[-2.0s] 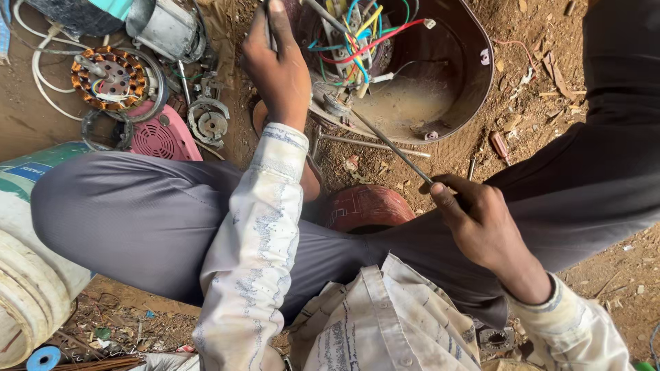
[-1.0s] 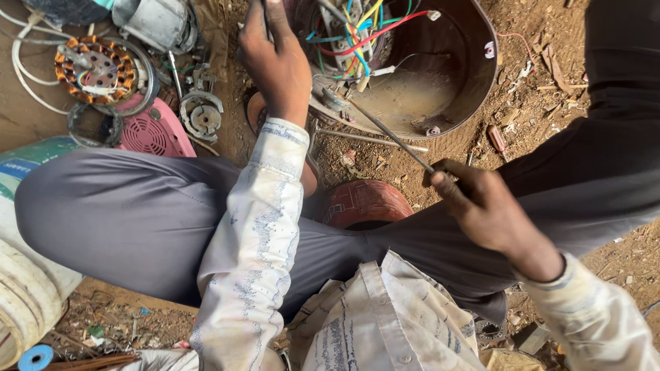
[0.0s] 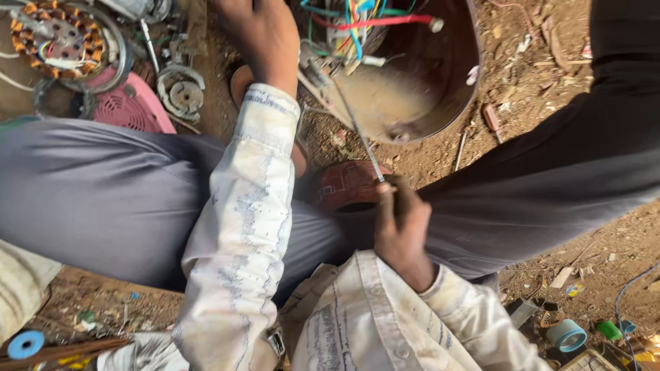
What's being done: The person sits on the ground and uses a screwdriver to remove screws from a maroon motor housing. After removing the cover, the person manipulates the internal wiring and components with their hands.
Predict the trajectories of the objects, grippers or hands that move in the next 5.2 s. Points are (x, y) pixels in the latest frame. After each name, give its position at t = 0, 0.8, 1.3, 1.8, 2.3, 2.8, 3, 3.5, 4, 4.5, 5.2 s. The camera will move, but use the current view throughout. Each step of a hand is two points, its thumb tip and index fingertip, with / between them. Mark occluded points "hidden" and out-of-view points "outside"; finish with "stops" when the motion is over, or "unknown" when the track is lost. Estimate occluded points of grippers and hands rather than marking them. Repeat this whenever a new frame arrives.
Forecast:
maroon motor housing with wires: (404, 36) (406, 29) (409, 28) (407, 38) (399, 46) (407, 42) (407, 42) (415, 38) (428, 14) outside outside
long screwdriver with dark handle: (370, 155) (424, 157) (423, 141) (428, 127) (415, 135) (418, 131) (419, 141) (450, 119) (459, 127) (477, 132) (483, 115)
right hand: (390, 173)/(384, 176) (444, 181)/(443, 199) (443, 159)/(437, 175) (455, 154)/(451, 153) (434, 161)/(428, 162) (423, 155)/(421, 164) (436, 166)/(433, 167) (475, 143)/(472, 140) (475, 153)/(481, 152) (492, 159)/(497, 149) (509, 132)/(512, 128)

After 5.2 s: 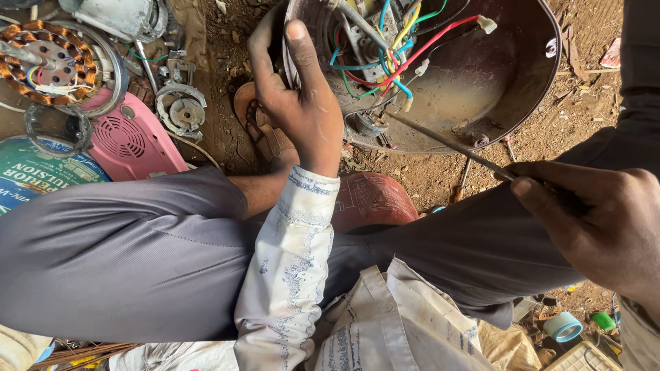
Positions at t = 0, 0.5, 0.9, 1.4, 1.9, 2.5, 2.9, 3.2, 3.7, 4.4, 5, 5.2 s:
maroon motor housing with wires: (425, 60) (421, 55) (406, 54) (412, 40) (413, 31) (408, 30) (405, 21) (397, 15) (395, 20) (415, 26) (406, 21) (403, 22)
long screwdriver with dark handle: (487, 164) (476, 156) (477, 161) (466, 168) (473, 162) (482, 153) (475, 156) (469, 167) (432, 170) (487, 153) (511, 139) (520, 126)
left hand: (298, 35)/(291, 18) (293, 32)/(286, 14) (284, 32)/(275, 9) (291, 29)/(282, 9) (293, 26)/(287, 9) (294, 23)/(285, 4) (293, 20)/outside (289, 18)/(287, 3) (278, 30)/(271, 8) (285, 34)/(277, 7) (283, 32)/(280, 4) (285, 29)/(282, 3)
right hand: (515, 186)/(517, 176) (500, 173)/(506, 163) (497, 178)/(505, 169) (488, 193)/(490, 177) (493, 190)/(498, 179) (504, 174)/(509, 163) (500, 178)/(505, 174) (485, 192)/(490, 179) (441, 200)/(447, 190) (505, 182)/(515, 172) (529, 164)/(534, 156) (540, 146)/(538, 143)

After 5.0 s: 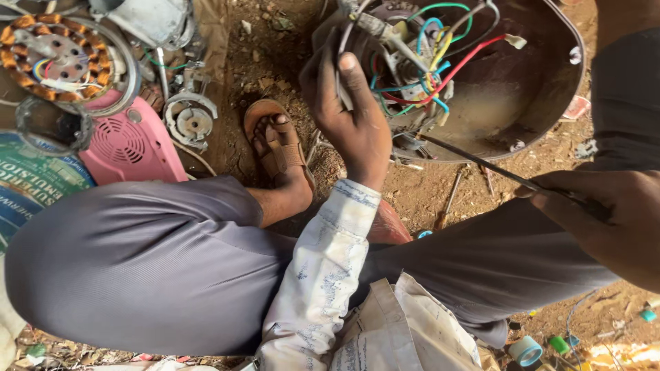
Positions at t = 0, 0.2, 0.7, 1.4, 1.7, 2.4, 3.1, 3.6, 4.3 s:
maroon motor housing with wires: (460, 72) (458, 72) (460, 69) (459, 45) (450, 23) (450, 51) (473, 49) (480, 33) (424, 25)
long screwdriver with dark handle: (516, 177) (522, 167) (527, 167) (513, 188) (528, 191) (545, 152) (469, 172) (539, 175) (583, 171)
left hand: (349, 65)/(341, 39) (351, 63)/(343, 38) (351, 60)/(343, 35) (350, 53)/(342, 32) (349, 39)/(341, 21) (347, 47)/(342, 23) (348, 65)/(335, 37) (360, 80)/(331, 59) (334, 32)/(315, 1)
right hand: (533, 200)/(534, 193) (540, 185)/(535, 182) (546, 187)/(540, 183) (533, 209)/(533, 197) (548, 211)/(540, 200) (577, 166)/(559, 167) (484, 209)/(481, 198) (560, 209)/(564, 191) (632, 192)/(626, 177)

